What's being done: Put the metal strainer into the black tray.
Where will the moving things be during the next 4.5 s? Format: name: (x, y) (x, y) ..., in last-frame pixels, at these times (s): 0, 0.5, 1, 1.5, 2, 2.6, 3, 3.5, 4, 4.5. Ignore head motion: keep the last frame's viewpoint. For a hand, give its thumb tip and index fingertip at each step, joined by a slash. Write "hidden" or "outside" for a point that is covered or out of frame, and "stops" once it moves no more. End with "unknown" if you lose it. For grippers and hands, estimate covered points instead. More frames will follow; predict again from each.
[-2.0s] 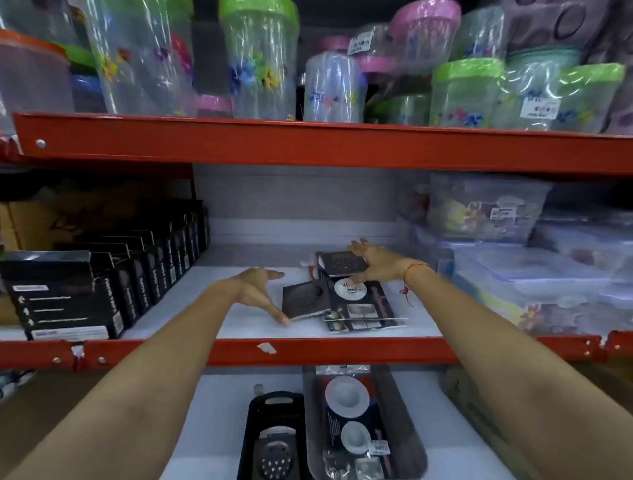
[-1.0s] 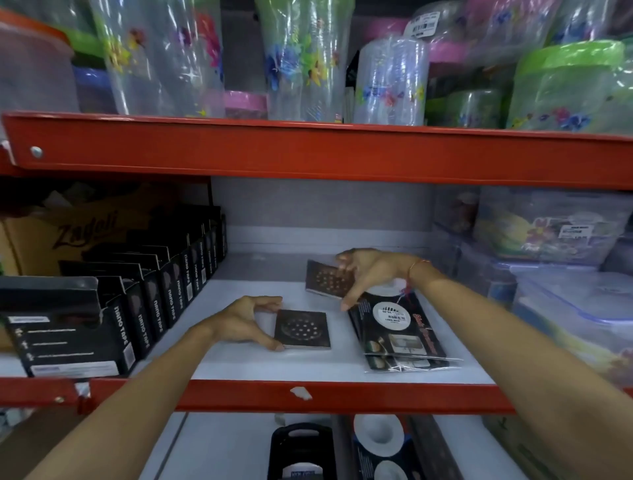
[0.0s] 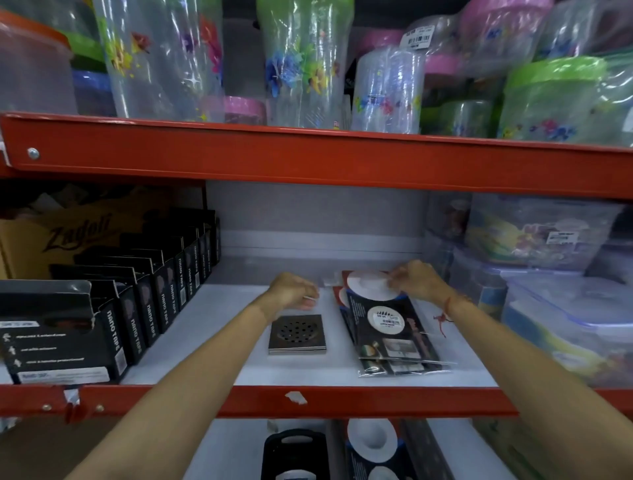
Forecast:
square metal strainer: (298, 333) (298, 333) (298, 333) (298, 333) (298, 333) (296, 334) (301, 332) outside outside outside
left hand: (314, 295)/(312, 295) (352, 322)/(346, 319) (356, 322)/(342, 314) (333, 320)/(333, 318) (257, 372)/(249, 343) (245, 366)/(250, 339) (244, 367)/(250, 338) (246, 371)/(246, 351) (244, 366)/(251, 341) (245, 376)/(253, 339)
right hand: (388, 285)/(394, 284) (421, 308)/(416, 306) (423, 315)/(419, 313) (435, 312)/(434, 311) (346, 339)/(342, 311) (295, 353)/(295, 311) (301, 351)/(302, 302) outside/(311, 421) outside/(302, 456) outside

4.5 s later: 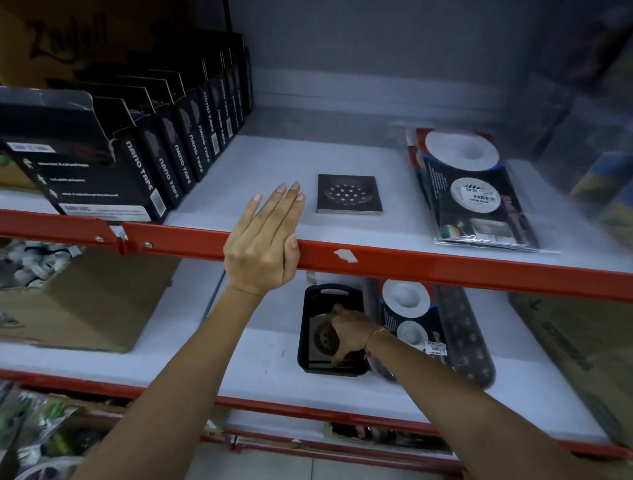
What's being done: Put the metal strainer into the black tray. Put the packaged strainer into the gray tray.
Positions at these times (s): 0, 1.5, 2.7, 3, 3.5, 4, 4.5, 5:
square metal strainer: (325, 337) (336, 354) hidden hidden hidden hidden hidden hidden
square metal strainer: (348, 194) (348, 197) (332, 322) (325, 332) (330, 336) stops
packaged sink strainer: (474, 189) (474, 189) (474, 189) (474, 189) (474, 189) (474, 189) (476, 191) (489, 208)
left hand: (291, 229)/(299, 191) (287, 223)/(294, 188) (284, 220)/(292, 192) (284, 221)/(294, 191) (284, 221)/(294, 193) (356, 164)/(367, 173) (440, 175)/(430, 179) (436, 198)/(431, 182)
right hand: (333, 368)/(330, 322) (347, 215)/(350, 172) (352, 341)/(351, 305) (330, 359)/(331, 317) (332, 343)/(330, 312) (416, 212)/(405, 197) (521, 178)/(518, 183) (546, 194)/(538, 180)

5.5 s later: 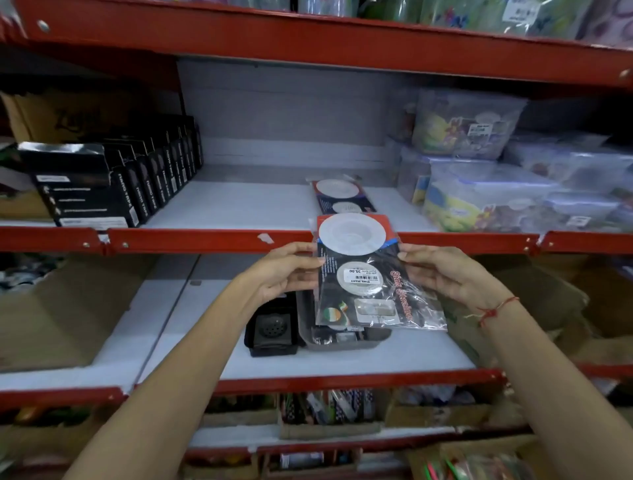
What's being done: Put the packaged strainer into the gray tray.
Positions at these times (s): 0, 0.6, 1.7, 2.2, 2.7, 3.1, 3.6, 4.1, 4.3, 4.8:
packaged sink strainer: (362, 274) (360, 330) (348, 307) stops
packaged sink strainer: (342, 197) (342, 197) (342, 197) (342, 197) (351, 193) (363, 210) (369, 314) (359, 329) (351, 321) (344, 310)
left hand: (325, 261)/(323, 249) (326, 323)/(325, 314) (340, 282)/(340, 285) (316, 201)/(314, 201) (323, 194)/(320, 191) (325, 212)/(323, 201) (325, 312)/(325, 293) (319, 333)/(323, 321) (314, 321)/(317, 316) (297, 308)/(298, 305)
right hand: (400, 258)/(396, 248) (396, 321)/(393, 318) (368, 279)/(359, 269) (389, 201)/(390, 200) (378, 196)/(375, 194) (396, 212)/(395, 200) (414, 319)/(408, 298) (395, 331)/(393, 320) (385, 325)/(382, 316) (372, 294)/(372, 294)

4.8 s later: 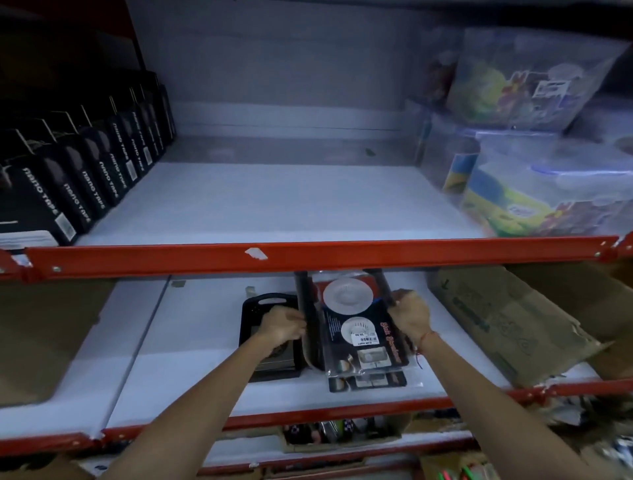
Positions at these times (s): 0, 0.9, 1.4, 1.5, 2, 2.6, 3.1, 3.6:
packaged sink strainer: (358, 326) (361, 330) (361, 330) (361, 330) (355, 326) (349, 314) stops
black plastic tray: (269, 335) (269, 335) (269, 335) (269, 335) (269, 335) (269, 335) (268, 332) (268, 369)
gray plastic tray: (351, 320) (351, 320) (351, 320) (351, 320) (351, 320) (351, 320) (360, 324) (373, 383)
left hand: (300, 326)/(301, 319) (249, 355)/(249, 355) (248, 352)/(250, 352) (255, 349)/(258, 344) (331, 401)/(340, 332) (330, 351)/(334, 330) (288, 366)/(287, 353) (290, 424)/(288, 399)
right hand: (393, 306)/(391, 305) (293, 346)/(291, 351) (296, 341)/(292, 347) (287, 341)/(289, 338) (374, 400)/(349, 321) (366, 350)/(351, 336) (342, 366)/(346, 369) (346, 429)/(346, 404)

